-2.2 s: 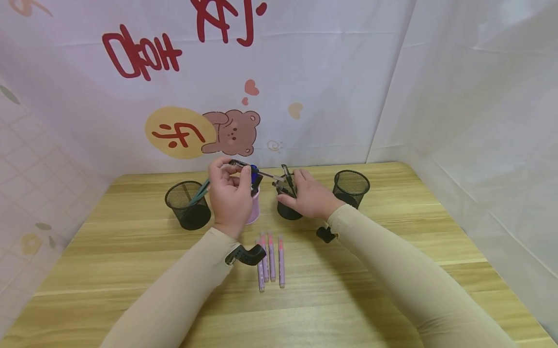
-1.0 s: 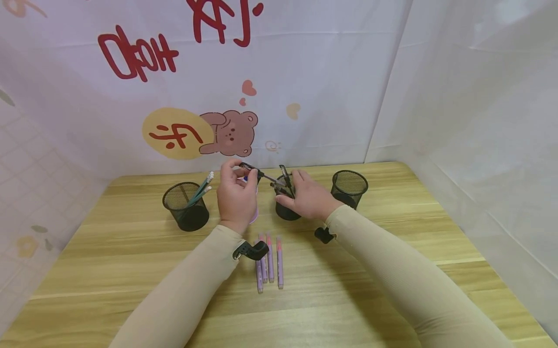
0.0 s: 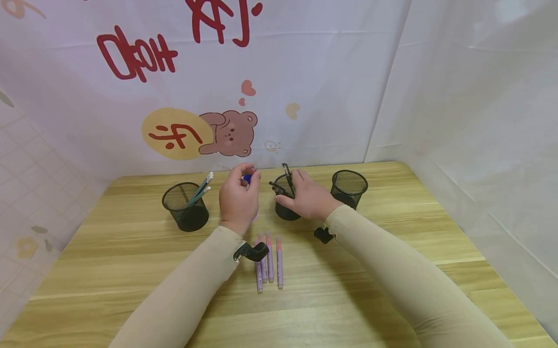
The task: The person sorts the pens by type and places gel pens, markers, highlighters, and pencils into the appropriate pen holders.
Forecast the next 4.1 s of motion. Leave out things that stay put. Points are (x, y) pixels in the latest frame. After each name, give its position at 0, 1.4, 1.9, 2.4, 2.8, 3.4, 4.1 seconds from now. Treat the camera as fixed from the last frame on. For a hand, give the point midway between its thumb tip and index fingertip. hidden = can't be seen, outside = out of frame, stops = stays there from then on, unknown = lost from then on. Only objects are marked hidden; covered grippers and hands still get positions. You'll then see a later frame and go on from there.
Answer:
left hand: (256, 169) (266, 211) (262, 229) (256, 239) (257, 252) (258, 256) (257, 250)
right hand: (285, 183) (285, 180) (322, 162) (345, 174) (347, 182) stops

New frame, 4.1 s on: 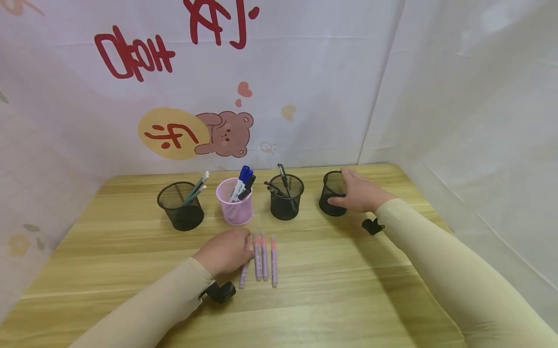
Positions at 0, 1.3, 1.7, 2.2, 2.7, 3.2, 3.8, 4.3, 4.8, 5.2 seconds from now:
purple highlighter with pink cap: (245, 265) (243, 252) (255, 238) (272, 215) (281, 197) (283, 182) (300, 173) (308, 173) (314, 174) (321, 179)
left hand: (251, 249) (252, 227) (261, 213) (270, 194) (272, 179) (272, 170) (289, 162) (299, 162) (307, 165) (313, 169)

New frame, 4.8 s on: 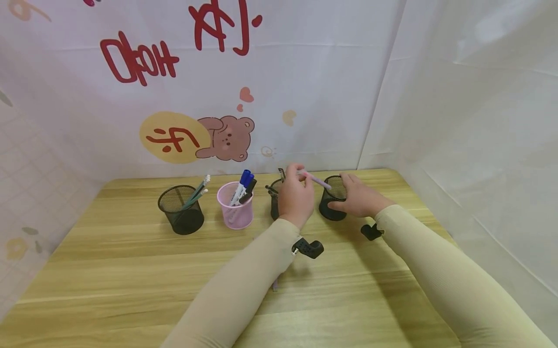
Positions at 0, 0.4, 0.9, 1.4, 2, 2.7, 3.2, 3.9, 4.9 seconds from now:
purple highlighter with pink cap: (314, 179) (321, 183) (334, 194) stops
purple highlighter with pink cap: (259, 264) (259, 264) (259, 264) (259, 264) (259, 264) (259, 264) (256, 264) (251, 264) (261, 238)
left hand: (307, 170) (313, 173) (318, 175) (315, 186) (272, 220) (256, 243) (256, 246) (254, 249) (264, 219)

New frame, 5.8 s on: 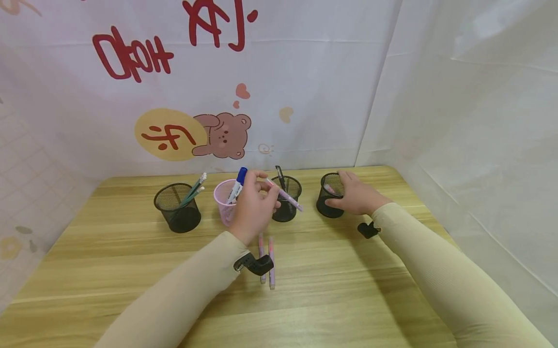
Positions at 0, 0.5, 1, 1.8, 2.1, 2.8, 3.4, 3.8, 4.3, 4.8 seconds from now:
purple highlighter with pink cap: (284, 195) (294, 178) (304, 175) (317, 181) (319, 183) (329, 188) stops
left hand: (274, 180) (280, 169) (293, 167) (310, 172) (313, 175) (319, 180) (314, 198) (290, 221) (267, 236) (261, 247)

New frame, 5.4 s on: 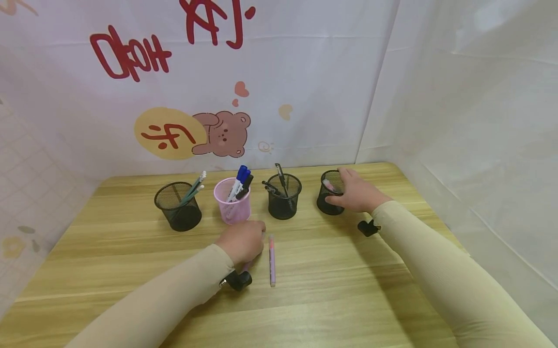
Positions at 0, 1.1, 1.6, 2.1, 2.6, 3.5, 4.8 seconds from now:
purple highlighter with pink cap: (252, 256) (261, 239) (271, 221) (282, 211) (291, 198) (304, 179) (319, 181)
left hand: (260, 242) (271, 212) (276, 203) (282, 196) (286, 185) (293, 174) (311, 171)

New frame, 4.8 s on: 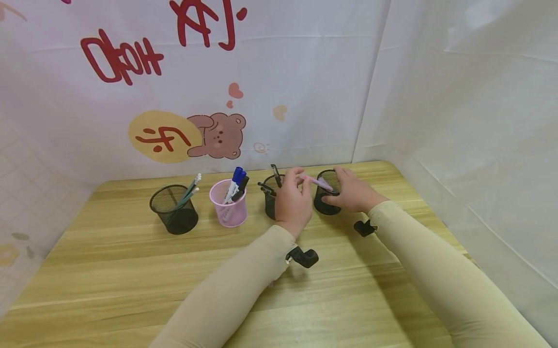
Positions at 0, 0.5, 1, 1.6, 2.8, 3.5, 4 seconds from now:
purple highlighter with pink cap: (315, 181) (326, 182) stops
left hand: (307, 172) (310, 173) (310, 179) (293, 214) (270, 251) (269, 250) (271, 238)

